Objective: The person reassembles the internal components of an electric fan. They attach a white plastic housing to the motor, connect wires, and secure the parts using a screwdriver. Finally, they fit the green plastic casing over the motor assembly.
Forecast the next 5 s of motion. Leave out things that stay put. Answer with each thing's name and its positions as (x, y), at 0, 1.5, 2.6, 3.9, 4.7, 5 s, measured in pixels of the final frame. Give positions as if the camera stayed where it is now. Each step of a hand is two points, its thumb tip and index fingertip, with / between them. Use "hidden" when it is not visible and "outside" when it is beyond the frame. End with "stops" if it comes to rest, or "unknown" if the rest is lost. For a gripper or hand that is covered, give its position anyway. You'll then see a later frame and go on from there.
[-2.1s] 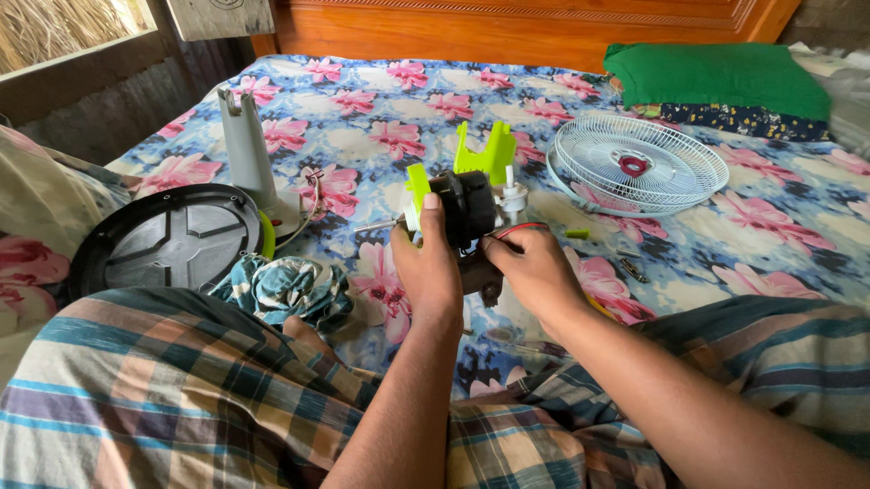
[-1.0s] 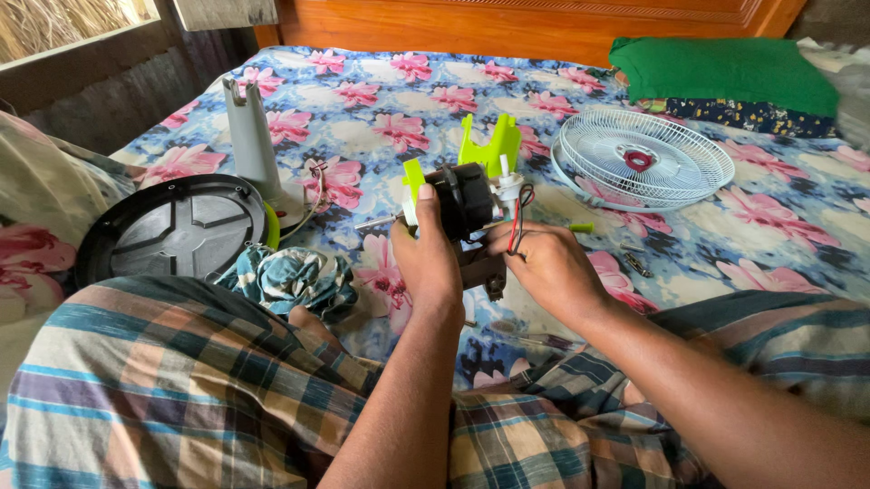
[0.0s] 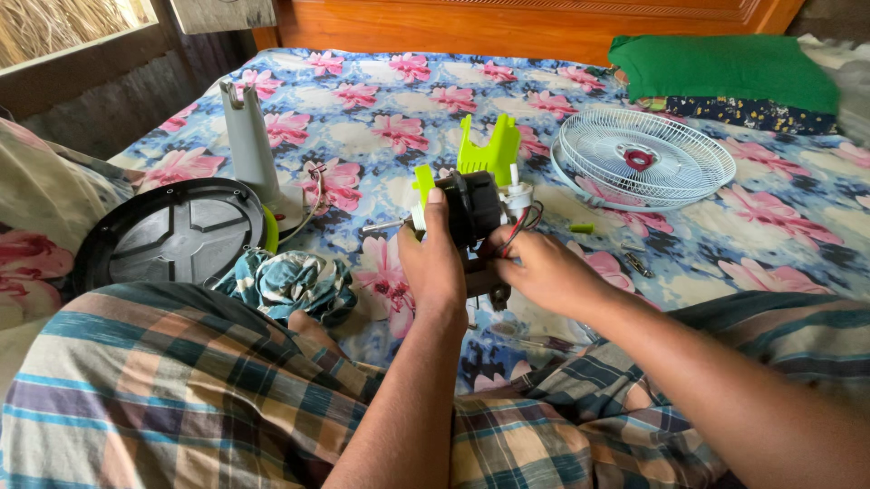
black fan motor assembly with green plate, white bracket and wires: (468, 208) (460, 190) (467, 197) (363, 199) (378, 200) (385, 202)
left hand: (433, 194)/(432, 221) (421, 190)/(426, 198) (431, 195)/(429, 207) (308, 229)/(347, 191) (323, 235)/(364, 194) (329, 230)/(370, 190)
right hand: (494, 265)/(492, 252) (491, 239)/(496, 226) (496, 246)/(504, 250) (612, 294)/(611, 288) (489, 242)/(490, 250) (500, 249)/(501, 254)

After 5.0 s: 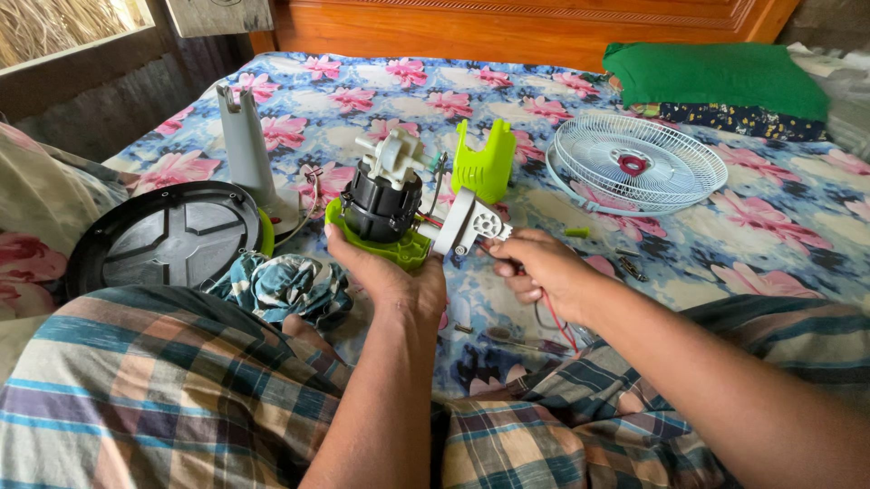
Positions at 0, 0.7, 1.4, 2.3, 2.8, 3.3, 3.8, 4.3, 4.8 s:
black fan motor assembly with green plate, white bracket and wires: (381, 204) (303, 165) (366, 171) (411, 204) (419, 206) (444, 206) (503, 296) (507, 297) (501, 290)
lime green plastic motor casing: (483, 163) (483, 163) (465, 150) (518, 182) (569, 178) (617, 161) (532, 221) (525, 222) (509, 224)
left hand: (325, 232)/(366, 192) (242, 201)/(291, 143) (304, 183)/(357, 163) (344, 207)/(413, 197) (350, 207)/(430, 194) (381, 194)/(445, 194) (430, 197)/(484, 210) (425, 198)/(486, 210) (410, 199)/(475, 201)
right hand: (496, 250)/(496, 255) (594, 227)/(584, 246) (501, 133)/(500, 170) (542, 179)/(532, 170) (605, 175)/(547, 181) (654, 140)/(645, 105) (541, 202)/(546, 148) (533, 209)/(546, 148) (532, 208)/(546, 145)

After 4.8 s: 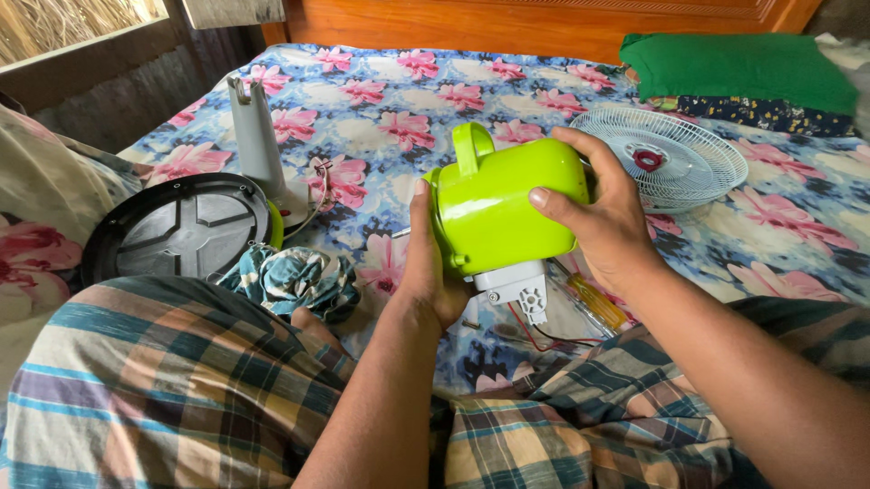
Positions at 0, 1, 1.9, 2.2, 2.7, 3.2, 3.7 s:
black fan motor assembly with green plate, white bracket and wires: (506, 280) (506, 285) (510, 294) (528, 282) (531, 272) stops
lime green plastic motor casing: (508, 206) (511, 210) (514, 217) (521, 204) stops
left hand: (418, 187)/(483, 191) (450, 191)/(492, 202) (466, 196)/(499, 203) (447, 193)/(507, 206) (449, 197)/(517, 214) (450, 202)/(518, 218) (467, 202)/(523, 221)
right hand: (538, 197)/(554, 135) (527, 203)/(547, 140) (525, 205)/(561, 150) (580, 149)/(555, 134) (580, 141)/(551, 155) (580, 140)/(552, 165) (581, 143)/(553, 163)

